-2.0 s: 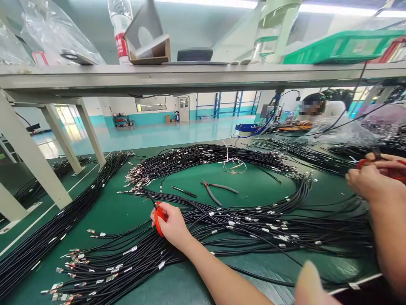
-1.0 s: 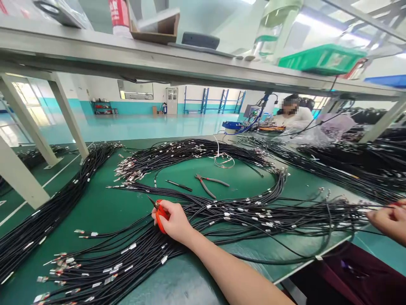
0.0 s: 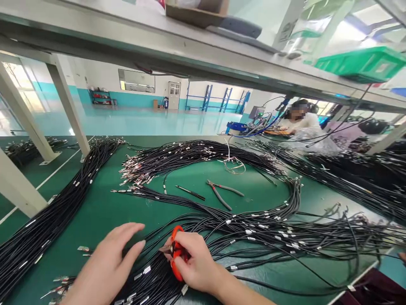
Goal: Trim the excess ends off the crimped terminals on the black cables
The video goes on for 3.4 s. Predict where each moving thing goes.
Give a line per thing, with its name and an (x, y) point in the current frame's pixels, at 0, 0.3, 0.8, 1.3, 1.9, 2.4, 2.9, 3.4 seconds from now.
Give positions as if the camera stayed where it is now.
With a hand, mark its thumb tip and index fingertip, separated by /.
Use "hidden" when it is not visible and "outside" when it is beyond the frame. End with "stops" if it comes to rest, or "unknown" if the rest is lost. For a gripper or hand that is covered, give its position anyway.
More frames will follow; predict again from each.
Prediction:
orange-handled scissors: (174, 252) (193, 203) (196, 197) (205, 194) (205, 197) (202, 201) (196, 205) (196, 207)
black cable with crimped terminal: hidden hidden hidden (181, 183) (185, 210) (185, 209) (178, 208) (179, 209)
left hand: (140, 237)/(142, 224) (172, 238)/(175, 233) (176, 239)/(174, 248) (159, 175)/(163, 176) (185, 211)/(190, 218) (186, 213)/(191, 213) (183, 207)/(184, 218) (185, 209)/(185, 216)
right hand: (175, 254)/(168, 257) (192, 205)/(188, 205) (199, 199)/(194, 199) (206, 195)/(203, 196) (194, 193)/(195, 195) (191, 197)/(194, 202) (185, 201)/(185, 201) (184, 201)/(189, 207)

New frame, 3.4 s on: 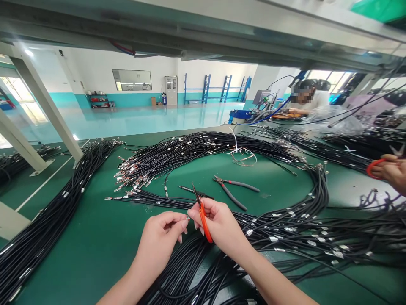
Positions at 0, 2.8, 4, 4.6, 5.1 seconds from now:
black cable with crimped terminal: (181, 221) (172, 224) (178, 228) stops
left hand: (188, 220)/(190, 229) (182, 218)/(183, 219) (184, 226)/(187, 227) (183, 225)/(185, 224) (188, 227)/(188, 226)

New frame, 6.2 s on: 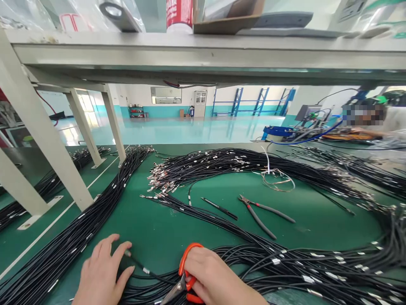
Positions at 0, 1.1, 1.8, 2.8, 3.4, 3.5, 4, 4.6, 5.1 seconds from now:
orange-handled scissors: (185, 278) (231, 215) (233, 222) (229, 229) stops
black cable with crimped terminal: (138, 263) hidden (146, 251) stops
black cable with crimped terminal: hidden (186, 201) (207, 230) (203, 235) stops
left hand: (130, 257)/(132, 245) (180, 195)/(185, 201) (210, 231)/(214, 241) (213, 236)/(212, 230) (213, 233)/(214, 230) (213, 234)/(215, 231) (209, 232)/(213, 231) (209, 232)/(212, 229) (210, 234)/(215, 232)
right hand: (196, 280)/(188, 285) (234, 216)/(228, 214) (221, 213)/(220, 217) (215, 222)/(213, 220) (216, 223)/(220, 231) (215, 223)/(220, 231) (214, 228)/(219, 233) stops

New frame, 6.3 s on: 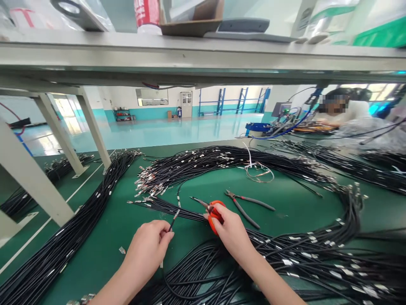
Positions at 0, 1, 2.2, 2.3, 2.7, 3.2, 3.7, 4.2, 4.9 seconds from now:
orange-handled scissors: (212, 213) (205, 217) (207, 218) (208, 217) (216, 221) (209, 231) (208, 233) (207, 233) (206, 223)
black cable with crimped terminal: hidden (164, 209) (141, 191) (143, 193) (192, 231) (186, 239) (184, 238) (183, 237) (136, 214)
left hand: (168, 230)/(171, 236) (152, 223)/(157, 218) (138, 186)/(137, 184) (141, 185)/(141, 182) (190, 232)/(196, 234) (195, 236)/(198, 248) (192, 234)/(193, 245) (189, 233)/(192, 229) (146, 208)/(143, 195)
right hand: (208, 215)/(209, 220) (209, 219)/(204, 223) (211, 221)/(205, 223) (210, 219)/(205, 221) (203, 214)/(205, 219) (192, 225)/(199, 234) (193, 228)/(199, 236) (193, 228)/(198, 237) (201, 225)/(199, 228)

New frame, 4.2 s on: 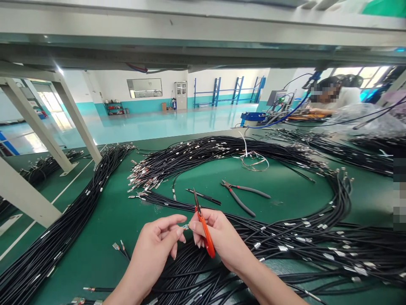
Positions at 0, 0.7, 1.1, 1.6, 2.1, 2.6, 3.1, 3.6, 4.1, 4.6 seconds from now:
orange-handled scissors: (203, 225) (202, 215) (184, 250) (195, 217) (195, 216) (193, 216) (215, 208) (212, 210) (214, 210) (210, 214)
black cable with crimped terminal: (178, 231) (128, 209) hidden hidden hidden hidden hidden hidden hidden hidden
black cable with crimped terminal: hidden hidden hidden hidden (151, 213) (152, 207) (202, 196) (187, 219) (189, 213) (189, 221)
left hand: (184, 226)/(188, 221) (138, 203)/(135, 190) (143, 230)/(150, 228) (135, 278)/(143, 281) (132, 280)/(144, 266) (151, 208)/(152, 212) (189, 207)/(188, 216) (196, 221)/(195, 207) (193, 219)/(195, 211) (193, 215)/(193, 228)
right hand: (188, 222)/(193, 230) (197, 217)/(195, 220) (192, 253)/(185, 258) (204, 218)/(194, 219) (199, 216)/(192, 217) (204, 218)/(192, 217) (204, 201)/(205, 202) (199, 204)/(203, 205) (201, 204)/(203, 202) (197, 208)/(199, 209)

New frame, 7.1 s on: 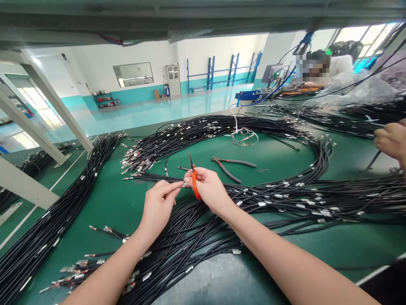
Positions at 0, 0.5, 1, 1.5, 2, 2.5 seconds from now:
black cable with crimped terminal: (178, 188) (177, 188) (175, 188) (174, 189) (176, 190) (159, 178)
left hand: (178, 188)/(185, 182) (179, 188)/(184, 187) (180, 187)/(184, 189) (180, 186)/(183, 192) (182, 187)/(183, 190) (165, 174)/(165, 171)

